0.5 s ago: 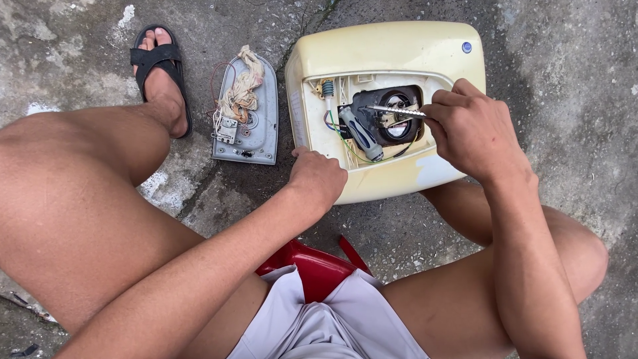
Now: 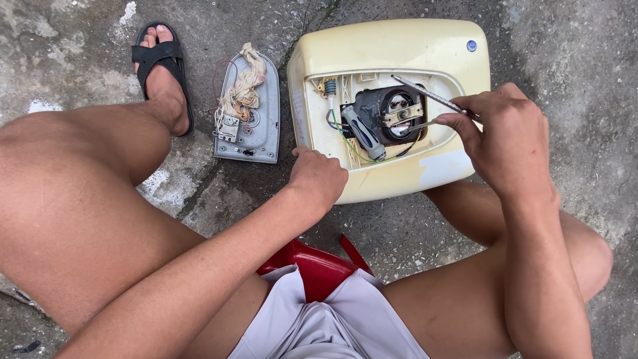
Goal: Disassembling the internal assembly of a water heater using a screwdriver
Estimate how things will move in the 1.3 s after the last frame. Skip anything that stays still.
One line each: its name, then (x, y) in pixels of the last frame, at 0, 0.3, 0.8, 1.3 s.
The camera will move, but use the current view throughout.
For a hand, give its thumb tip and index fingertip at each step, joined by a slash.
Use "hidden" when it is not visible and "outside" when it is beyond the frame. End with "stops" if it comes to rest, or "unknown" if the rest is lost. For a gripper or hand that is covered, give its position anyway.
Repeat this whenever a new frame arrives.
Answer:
screwdriver with long metal shaft: (439, 100) (450, 87) (448, 89) (434, 83)
left hand: (321, 192)/(329, 180) (321, 193)/(328, 181) (320, 194)/(324, 190) (319, 202)/(323, 202)
right hand: (439, 116)/(456, 99) (441, 102)/(467, 89) (445, 101)/(463, 99) (429, 101)/(450, 101)

